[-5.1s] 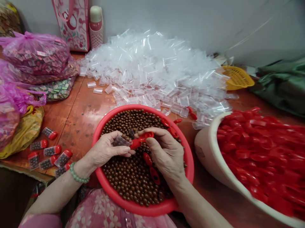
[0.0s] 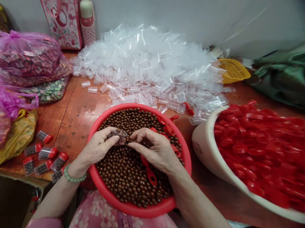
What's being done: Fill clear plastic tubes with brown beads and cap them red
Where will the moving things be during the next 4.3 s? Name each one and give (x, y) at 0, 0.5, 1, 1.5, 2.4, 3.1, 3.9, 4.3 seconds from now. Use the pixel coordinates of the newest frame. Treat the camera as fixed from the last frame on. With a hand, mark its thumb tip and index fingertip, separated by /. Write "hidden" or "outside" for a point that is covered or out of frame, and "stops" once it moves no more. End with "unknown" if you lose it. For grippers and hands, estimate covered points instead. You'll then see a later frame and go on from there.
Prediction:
clear plastic tube of brown beads: (119, 137) (122, 139) (124, 141) (119, 138) (124, 145) (121, 144) (123, 144) (125, 145)
red flip cap: (149, 171) (146, 158) (145, 142) (137, 138) (126, 137) stops
left hand: (122, 138)/(124, 136) (127, 145)/(126, 139) (129, 151)/(130, 144) (128, 144)/(125, 138) (131, 151)/(128, 147) (128, 149)/(128, 145) (129, 149)/(128, 147) (129, 150)/(129, 149)
right hand: (130, 145)/(139, 147) (143, 161)/(142, 154) (146, 138)/(143, 127) (144, 136)/(145, 132) (132, 140)/(123, 130) (127, 140)/(121, 130) (115, 154)/(120, 130) (117, 152)/(118, 132)

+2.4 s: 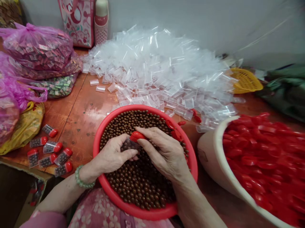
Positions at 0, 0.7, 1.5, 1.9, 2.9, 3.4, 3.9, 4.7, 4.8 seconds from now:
clear plastic tube of brown beads: (131, 144) (128, 144) (129, 144) (131, 144) (129, 144) (130, 147) (123, 152) (87, 138) (84, 137)
red flip cap: (137, 136) (135, 136) (131, 136) (133, 136) (131, 136) (133, 138) (126, 143) (86, 132) (83, 131)
left hand: (140, 151)/(137, 147) (137, 149)/(136, 145) (140, 149)/(136, 147) (141, 150)/(138, 150) (138, 146)/(135, 148) (140, 148)/(136, 151) (125, 132)/(130, 146) unknown
right hand: (142, 140)/(134, 129) (137, 140)/(132, 130) (123, 153)/(130, 130) (124, 151)/(129, 131) (120, 157)/(129, 133) (124, 152)/(130, 135) (120, 155)/(124, 134) (180, 113)/(173, 110) (175, 112)/(171, 110)

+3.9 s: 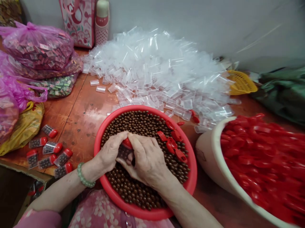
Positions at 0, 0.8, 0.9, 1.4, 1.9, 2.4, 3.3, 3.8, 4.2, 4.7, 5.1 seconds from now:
clear plastic tube of brown beads: (124, 152) (89, 139) (86, 138) (65, 130) stops
red flip cap: (127, 143) (88, 133) (85, 132) (61, 125) stops
clear plastic tube of brown beads: hidden hidden hidden hidden (120, 102) (121, 123) (131, 134) (137, 141) (132, 136) (135, 139) (137, 141)
clear plastic tube of brown beads: hidden hidden hidden hidden hidden (156, 125) (157, 135) (157, 142) (164, 145) (159, 146) (163, 147)
right hand: (121, 155)/(126, 134) (179, 113)/(173, 110) (174, 113)/(170, 110) unknown

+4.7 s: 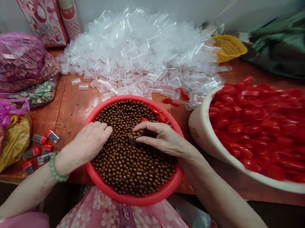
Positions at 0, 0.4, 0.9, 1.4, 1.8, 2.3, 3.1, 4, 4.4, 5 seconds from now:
clear plastic tube of brown beads: (118, 133) (121, 135) (124, 137) (120, 129) (112, 129) (119, 133) (116, 134) stops
clear plastic tube of brown beads: (135, 136) (140, 137) (144, 133) (135, 133) (128, 133) hidden hidden hidden hidden hidden
red flip cap: hidden hidden hidden (153, 126) (154, 125) (157, 128) (140, 130) (125, 138) (125, 142) (123, 120)
left hand: (103, 135)/(107, 139) (105, 132)/(107, 137) (120, 139)/(124, 138) (122, 137)/(121, 127) (118, 138)/(119, 128) (122, 138)/(123, 131) (130, 141)/(126, 135) (130, 144)/(122, 137) (129, 144)/(123, 136) (107, 121)/(126, 129)
right hand: (137, 139)/(132, 134) (140, 139)/(133, 130) (144, 137)/(139, 125) (129, 136)/(122, 134) (157, 129)/(149, 124) (159, 133)/(159, 127) (141, 127)/(145, 112) (133, 137)/(124, 131) (129, 141)/(124, 133) (128, 118)/(128, 111)

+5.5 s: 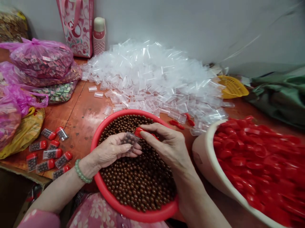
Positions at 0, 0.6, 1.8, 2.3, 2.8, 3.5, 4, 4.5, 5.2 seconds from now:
clear plastic tube of brown beads: (131, 139) (131, 140) (130, 141) (129, 143) (124, 149) (127, 159) (35, 156) (40, 164) (40, 164)
clear plastic tube of brown beads: hidden hidden hidden hidden hidden hidden (136, 145) (135, 144) (122, 135)
red flip cap: (140, 132) (134, 131) (134, 135) (134, 136) (128, 139) (131, 151) (86, 158) (47, 165) (47, 165)
left hand: (136, 147)/(138, 142) (139, 146)/(138, 142) (135, 145)/(136, 144) (136, 145)/(138, 144) (125, 128)/(136, 148) (130, 139)/(133, 152) (50, 157)/(52, 145) (119, 149)/(120, 136) (129, 142)/(131, 136)
right hand: (142, 132)/(140, 128) (137, 132)/(135, 128) (133, 141)/(134, 134) (126, 147)/(131, 133) (121, 152)/(127, 135) (121, 161)/(125, 142) (140, 150)/(139, 138) (139, 146)/(136, 140) (164, 139)/(160, 134)

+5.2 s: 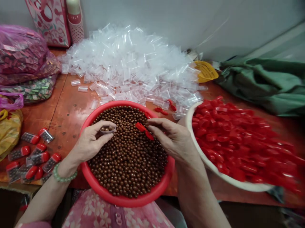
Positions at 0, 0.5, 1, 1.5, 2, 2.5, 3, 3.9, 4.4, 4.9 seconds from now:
clear plastic tube of brown beads: (108, 130) (116, 135) (108, 134) stops
red flip cap: (144, 131) (142, 127) (123, 141) (127, 140) (120, 144) (124, 136) (123, 126) (118, 127) (117, 129) (116, 129)
left hand: (115, 136)/(118, 129) (123, 142)/(125, 134) (118, 141)/(115, 133) (122, 150)/(115, 136) (121, 148)/(113, 135) (118, 143)/(113, 133) (108, 149)/(120, 132) (117, 145)/(119, 140) (115, 142)/(119, 135) (115, 142)/(118, 135)
right hand: (149, 128)/(146, 124) (144, 133)/(143, 127) (126, 140)/(127, 134) (131, 138)/(132, 133) (126, 135)/(117, 130) (123, 139)/(122, 128) (124, 126)/(126, 121) (120, 127)/(121, 122) (119, 130)/(119, 125) (120, 131)/(119, 126)

